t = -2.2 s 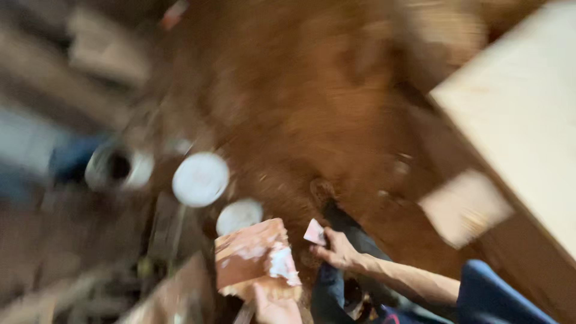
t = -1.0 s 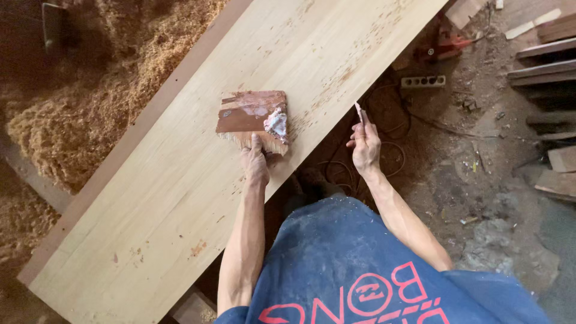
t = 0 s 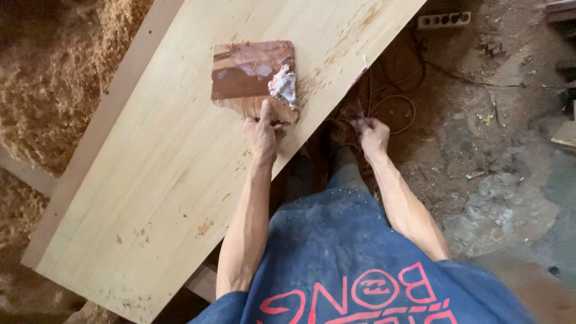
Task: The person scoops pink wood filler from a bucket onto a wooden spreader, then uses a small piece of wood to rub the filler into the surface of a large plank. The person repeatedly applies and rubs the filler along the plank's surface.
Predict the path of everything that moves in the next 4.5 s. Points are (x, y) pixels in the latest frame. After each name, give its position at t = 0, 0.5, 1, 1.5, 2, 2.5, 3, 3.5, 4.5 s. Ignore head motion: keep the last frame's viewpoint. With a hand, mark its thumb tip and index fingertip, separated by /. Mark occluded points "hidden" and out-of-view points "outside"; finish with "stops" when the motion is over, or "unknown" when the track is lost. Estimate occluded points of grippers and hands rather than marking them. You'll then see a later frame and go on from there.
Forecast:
broken plywood filler palette: (255, 79) (256, 83) (256, 81) (261, 85) (275, 100) (277, 101) (281, 106) (279, 102) (265, 105)
small flat scraper: (353, 112) (351, 80) (346, 121) (376, 87) (355, 88) (290, 134) (306, 126) (291, 126) (299, 128)
left hand: (265, 104)/(267, 116) (269, 106)/(270, 114) (269, 104)/(271, 114) (271, 114)/(273, 113) (278, 121)/(283, 125) (276, 122)/(283, 121) (277, 125)/(285, 135) (275, 122)/(284, 126) (265, 121)/(282, 132)
right hand: (362, 120)/(359, 121) (359, 100)/(358, 89) (355, 131)/(357, 122) (393, 90)/(396, 85) (357, 90)/(355, 84) (303, 137)/(288, 131) (312, 129)/(305, 125) (309, 139)/(294, 135) (321, 136)/(307, 130)

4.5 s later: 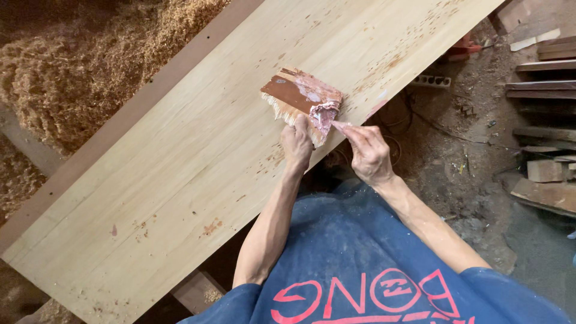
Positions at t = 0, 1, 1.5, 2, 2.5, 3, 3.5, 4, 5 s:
broken plywood filler palette: (302, 102) outside outside outside outside outside outside outside outside
small flat scraper: (336, 125) outside outside outside (495, 7) (539, 1) outside outside (487, 12)
left hand: (300, 115)/(311, 130) (364, 2)/(370, 16) outside/(386, 3) outside/(402, 7) outside/(401, 20) outside/(406, 17) outside/(414, 12) outside/(408, 25) outside/(411, 21)
right hand: (353, 137)/(344, 128) outside outside outside (501, 20)/(498, 2) (534, 9)/outside outside outside (477, 26)/(483, 9)

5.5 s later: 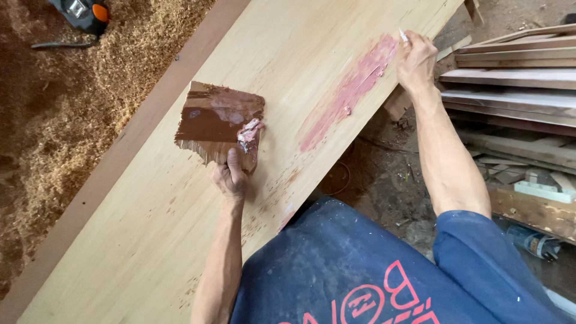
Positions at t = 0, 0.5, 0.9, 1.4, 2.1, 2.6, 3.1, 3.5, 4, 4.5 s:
broken plywood filler palette: (220, 123) (231, 119) (197, 168) (190, 179) (191, 180) (186, 178) (194, 172) (192, 166) (173, 193) (164, 220)
small flat scraper: (403, 37) (324, 143) (315, 148) (315, 147) (302, 173) (266, 225) (384, 72) (350, 99) (263, 226) (264, 222)
left hand: (232, 151)/(238, 159) (245, 150)/(248, 159) (208, 199)/(214, 195) (202, 209)/(206, 207) (206, 209)/(210, 213) (205, 205)/(209, 206) (210, 194)/(215, 197) (210, 192)/(218, 196) (188, 214)/(202, 225) (181, 244)/(195, 242)
right hand: (407, 41)/(410, 31) (326, 151)/(322, 138) (310, 168)/(313, 148) (314, 156)/(315, 138) (300, 180)/(302, 167) (261, 241)/(260, 224) (388, 74)/(388, 69) (358, 106)/(353, 95) (268, 236)/(260, 225) (254, 243)/(258, 223)

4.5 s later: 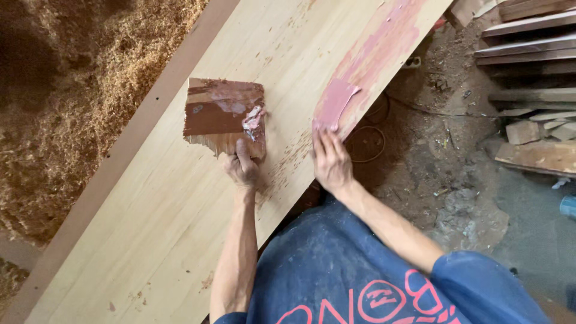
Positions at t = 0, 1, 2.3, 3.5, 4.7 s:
broken plywood filler palette: (225, 116) (229, 129) (204, 171) stops
small flat scraper: (323, 126) (321, 124) (292, 174) (314, 150) (362, 100)
left hand: (240, 140)/(249, 147) (248, 157)/(256, 165) (221, 193)/(235, 202) (225, 194)/(238, 202) (226, 191)/(237, 194)
right hand: (310, 147)/(317, 127) (320, 134)/(318, 118) (294, 183)/(289, 167) (311, 151)/(313, 142) (364, 104)/(364, 104)

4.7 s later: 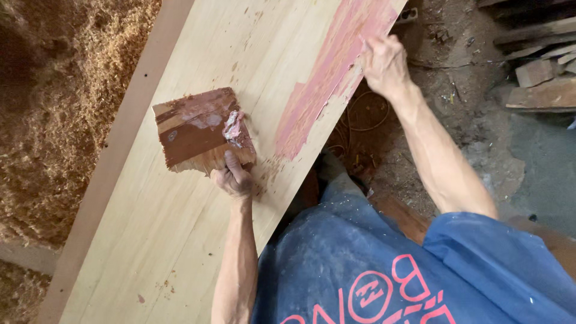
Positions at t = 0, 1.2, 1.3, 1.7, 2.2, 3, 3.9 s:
broken plywood filler palette: (203, 131) (206, 143) (207, 143) (195, 157) (182, 179) (187, 189) (191, 187)
small flat scraper: (365, 43) (373, 21) (353, 55) (317, 134) (307, 140) (269, 195) (348, 97)
left hand: (229, 153)/(241, 157) (224, 164)/(242, 173) (226, 165)/(243, 173) (222, 176)/(238, 176) (204, 199)/(215, 201) (208, 206)/(223, 216) (211, 207)/(226, 219)
right hand: (368, 48)/(368, 48) (374, 21)/(371, 18) (352, 59)/(350, 52) (318, 138)/(314, 130) (303, 157)/(303, 140) (267, 212)/(265, 194) (344, 103)/(350, 86)

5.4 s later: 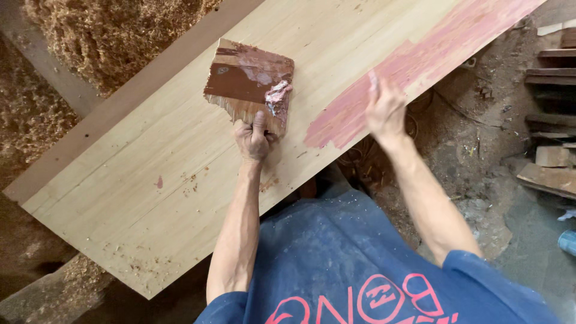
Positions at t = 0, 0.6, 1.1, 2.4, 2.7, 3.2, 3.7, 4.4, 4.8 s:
broken plywood filler palette: (250, 85) (251, 78) (251, 80) (234, 126) (175, 163) (152, 179) (155, 180) (196, 165) (199, 163)
small flat scraper: (373, 81) (303, 140) (393, 69) (304, 167) (301, 186) (294, 165) (334, 141) (298, 183) (307, 151)
left hand: (261, 110)/(267, 129) (263, 107)/(270, 129) (264, 109)/(274, 129) (246, 151)/(256, 168) (195, 186)/(208, 200) (173, 201)/(189, 203) (176, 200)/(193, 207) (211, 191)/(223, 195) (215, 190)/(226, 198)
right hand: (375, 81)/(373, 87) (304, 148)/(303, 137) (394, 76)/(396, 72) (313, 179)/(306, 166) (301, 202)/(299, 186) (294, 174)/(292, 156) (332, 146)/(333, 130) (302, 195)/(293, 184) (303, 155)/(305, 140)

